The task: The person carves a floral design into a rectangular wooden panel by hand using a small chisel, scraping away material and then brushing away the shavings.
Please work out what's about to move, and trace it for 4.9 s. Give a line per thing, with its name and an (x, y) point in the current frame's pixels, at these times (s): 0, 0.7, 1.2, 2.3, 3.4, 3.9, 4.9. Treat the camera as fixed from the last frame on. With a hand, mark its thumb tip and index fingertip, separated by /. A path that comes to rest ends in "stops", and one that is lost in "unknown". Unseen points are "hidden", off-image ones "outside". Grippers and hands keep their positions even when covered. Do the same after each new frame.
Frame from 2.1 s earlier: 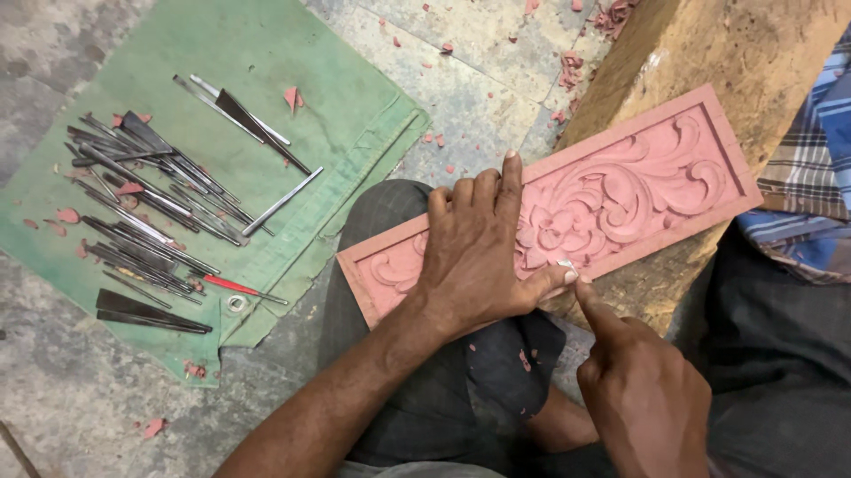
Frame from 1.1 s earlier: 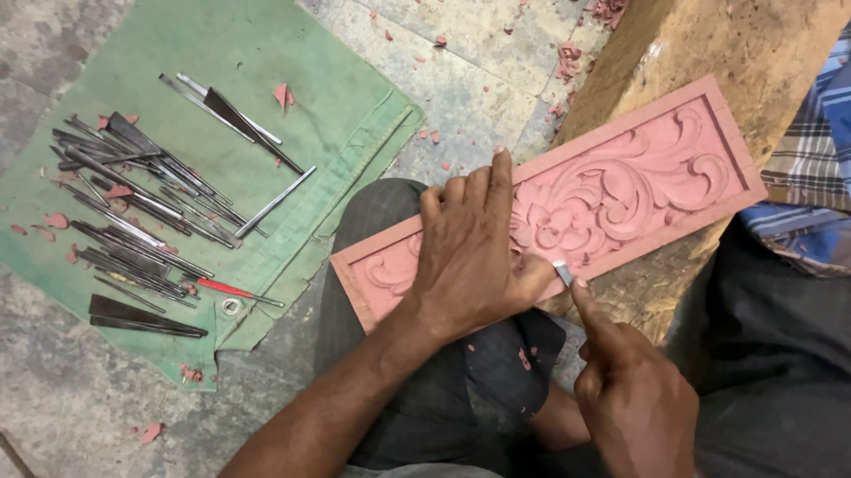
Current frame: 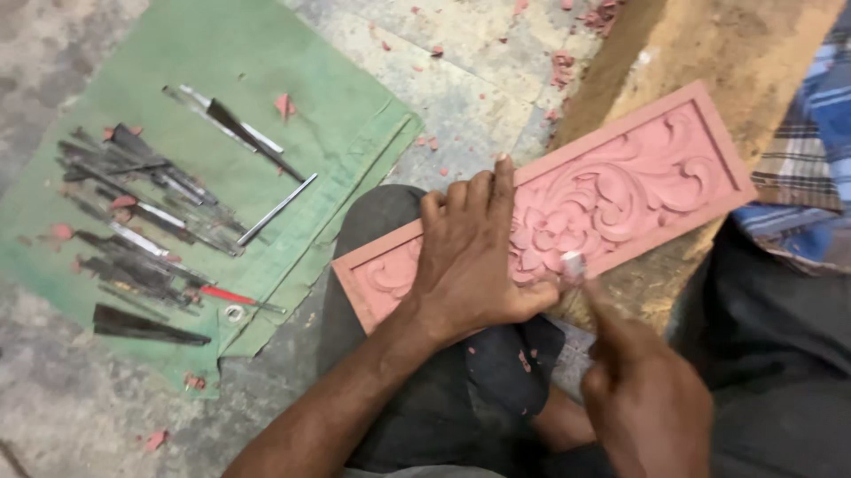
pink carved wooden panel: (545, 212) (549, 215) (547, 212) (604, 253) (652, 281) (649, 306) (651, 304)
small metal chisel: (580, 275) (583, 273) (571, 266) (654, 410) (706, 361) (737, 381) (670, 395)
left hand: (554, 291)/(500, 157) (545, 231)/(506, 157) (561, 273)/(498, 155) (545, 239)/(529, 190) (646, 369)/(611, 239) (660, 355)/(650, 249) (675, 394)/(645, 235)
right hand: (612, 363)/(597, 278) (609, 354)/(589, 278) (600, 335)/(577, 276) (651, 429)/(632, 400) (716, 446)/(719, 368) (740, 461)/(746, 390) outside/(681, 408)

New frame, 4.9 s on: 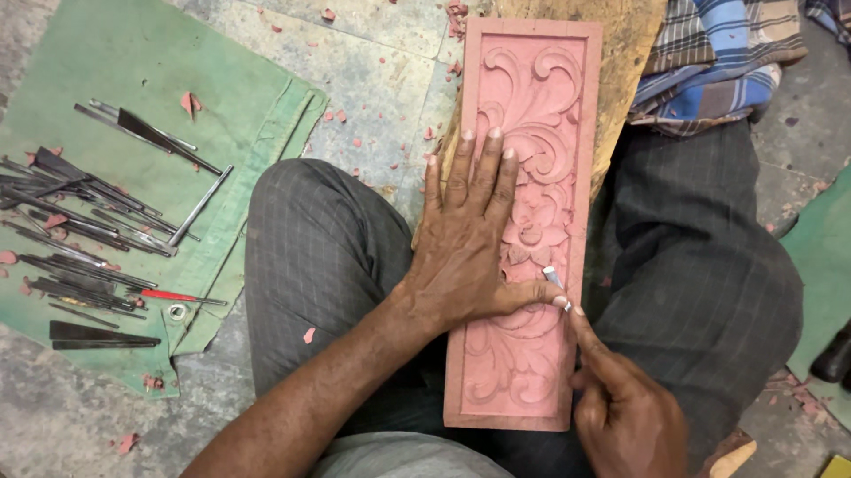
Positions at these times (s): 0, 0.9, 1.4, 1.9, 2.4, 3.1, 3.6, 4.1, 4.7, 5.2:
small metal chisel: (566, 303) (567, 304) (568, 305) (567, 305) (562, 293) (567, 274) (567, 284) (562, 273) (574, 289) (573, 292)
left hand: (558, 301)/(504, 150) (559, 302)/(504, 150) (559, 302)/(505, 151) (558, 300)/(504, 149) (560, 290)/(505, 146) (565, 279)/(503, 146) (561, 282)/(507, 144) (557, 268)/(500, 145) (557, 301)/(496, 154) (563, 295)/(497, 148)
right hand: (597, 380)/(575, 312) (597, 375)/(577, 311) (600, 376)/(578, 311) (596, 371)/(576, 313) (591, 361)/(572, 306) (581, 359)/(572, 288) (600, 354)/(580, 301) (574, 349)/(566, 280) (617, 367)/(592, 295) (620, 371)/(590, 294)

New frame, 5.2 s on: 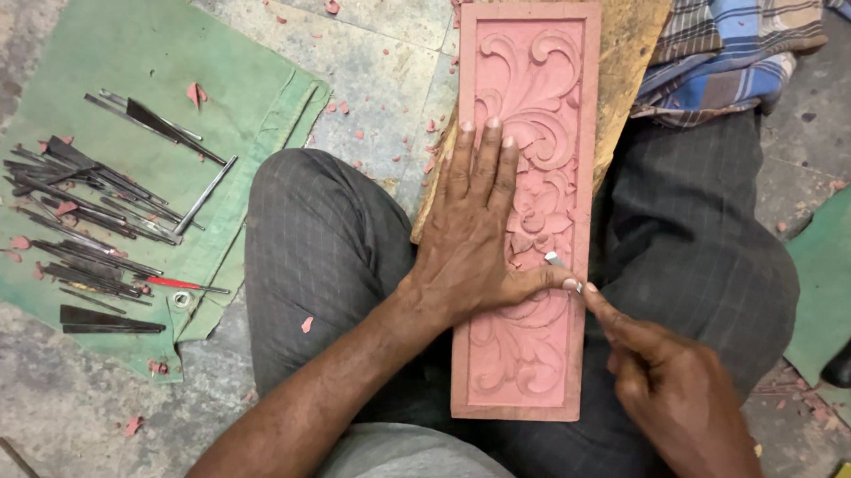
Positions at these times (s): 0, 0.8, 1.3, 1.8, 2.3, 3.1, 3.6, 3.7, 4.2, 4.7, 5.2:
small metal chisel: (578, 285) (563, 273) (619, 212) (579, 286) (579, 283) (590, 226) (571, 286) (572, 288) (567, 281) (556, 275) (559, 275)
left hand: (569, 288)/(503, 141) (561, 266)/(506, 141) (549, 241)/(505, 148) (571, 283)/(503, 145) (569, 279)/(499, 145) (552, 263)/(501, 159) (567, 287)/(500, 153) (569, 289)/(499, 152) (564, 279)/(504, 154) (551, 258)/(500, 153) (551, 263)/(504, 154)
right hand: (626, 364)/(596, 287) (593, 347)/(574, 287) (636, 302)/(630, 221) (630, 363)/(600, 294) (634, 353)/(606, 297) (593, 313)/(598, 240) (622, 367)/(591, 298) (616, 357)/(599, 300) (601, 346)/(588, 300) (576, 349)/(566, 295) (583, 341)/(571, 293)

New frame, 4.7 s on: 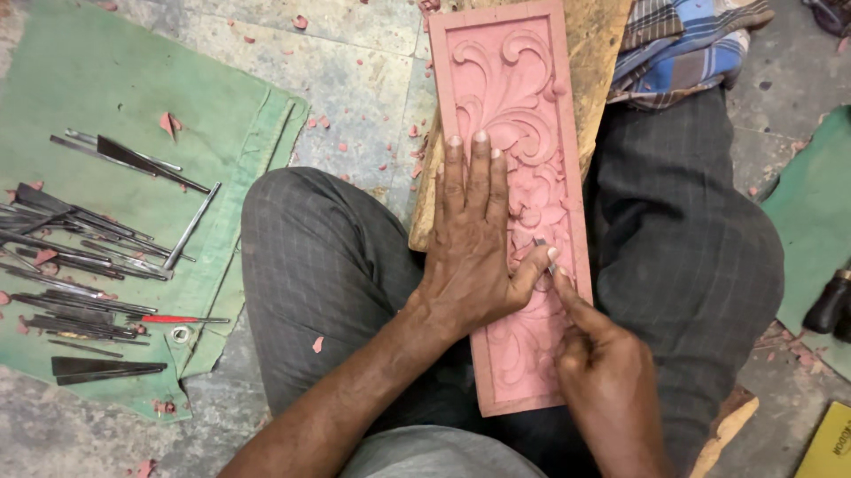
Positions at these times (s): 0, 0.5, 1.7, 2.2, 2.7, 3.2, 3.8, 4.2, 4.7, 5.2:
small metal chisel: (552, 267) (555, 266) (562, 264) (555, 249) (565, 265) (565, 259) (584, 234) (562, 266) (551, 257) (590, 227)
left hand: (549, 251)/(493, 153) (549, 255)/(496, 153) (558, 259)/(490, 147) (551, 243)/(490, 149) (565, 263)/(493, 143) (562, 249)/(492, 144) (565, 246)/(489, 140) (556, 252)/(490, 142) (542, 242)/(490, 144) (532, 235)/(491, 137)
right hand: (578, 337)/(564, 285) (583, 328)/(567, 282) (597, 330)/(573, 272) (591, 325)/(565, 256) (594, 349)/(574, 278) (591, 338)/(572, 269) (623, 329)/(597, 246) (605, 335)/(578, 276) (584, 319)/(563, 266) (627, 319)/(608, 241)

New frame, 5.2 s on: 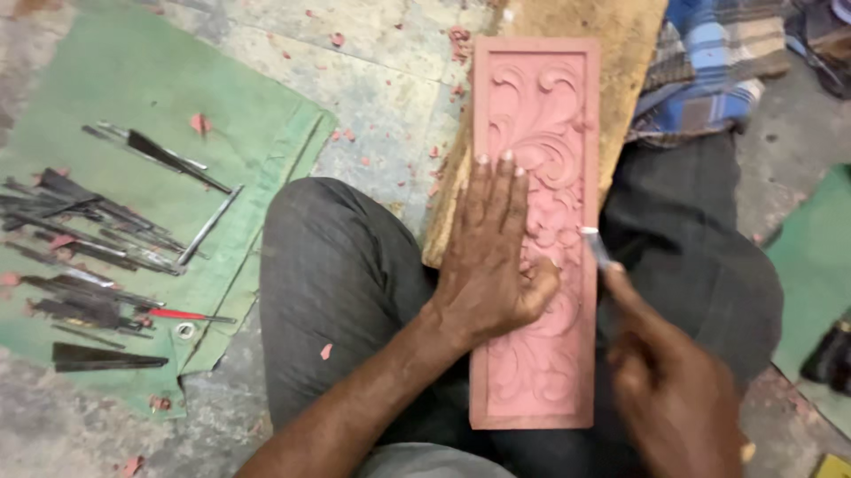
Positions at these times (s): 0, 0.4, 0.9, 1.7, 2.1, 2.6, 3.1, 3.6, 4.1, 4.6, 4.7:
small metal chisel: (604, 260) (574, 291) (567, 270) (564, 271) (566, 285) (561, 275) (638, 261) (569, 300) (566, 294) (559, 266) (563, 266)
left hand: (547, 264)/(515, 167) (571, 284)/(514, 169) (561, 263)/(517, 170) (555, 268)/(520, 171) (560, 277)/(514, 170) (556, 268)/(517, 170) (541, 254)/(521, 170) (569, 292)/(516, 168) (564, 286)/(514, 168) (560, 265)/(517, 169) (560, 265)/(517, 169)
right hand: (635, 352)/(621, 275) (604, 364)/(584, 301) (593, 346)/(574, 280) (597, 351)/(573, 284) (595, 355)/(578, 290) (596, 336)/(575, 286) (661, 378)/(656, 289) (577, 379)/(574, 309) (585, 368)/(573, 305) (596, 339)/(568, 276) (597, 329)/(568, 275)

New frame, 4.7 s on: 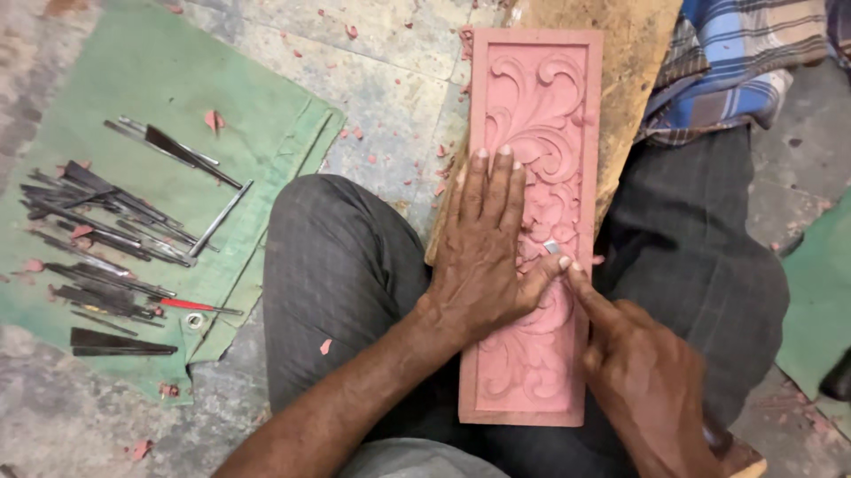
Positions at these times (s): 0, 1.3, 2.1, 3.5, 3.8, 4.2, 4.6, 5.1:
small metal chisel: (565, 263) (570, 266) (573, 291) (606, 243) (571, 282) (559, 263) (577, 273) (571, 278)
left hand: (561, 261)/(514, 164) (564, 262)/(507, 163) (566, 284)/(505, 162) (564, 275)/(505, 163) (569, 275)/(508, 160) (558, 258)/(509, 160) (565, 281)/(500, 160) (565, 271)/(502, 157)
right hand: (601, 327)/(570, 272) (613, 338)/(580, 275) (590, 364)/(580, 300) (644, 340)/(618, 254) (605, 352)/(577, 290) (595, 337)/(568, 272) (607, 342)/(592, 279) (603, 344)/(585, 283)

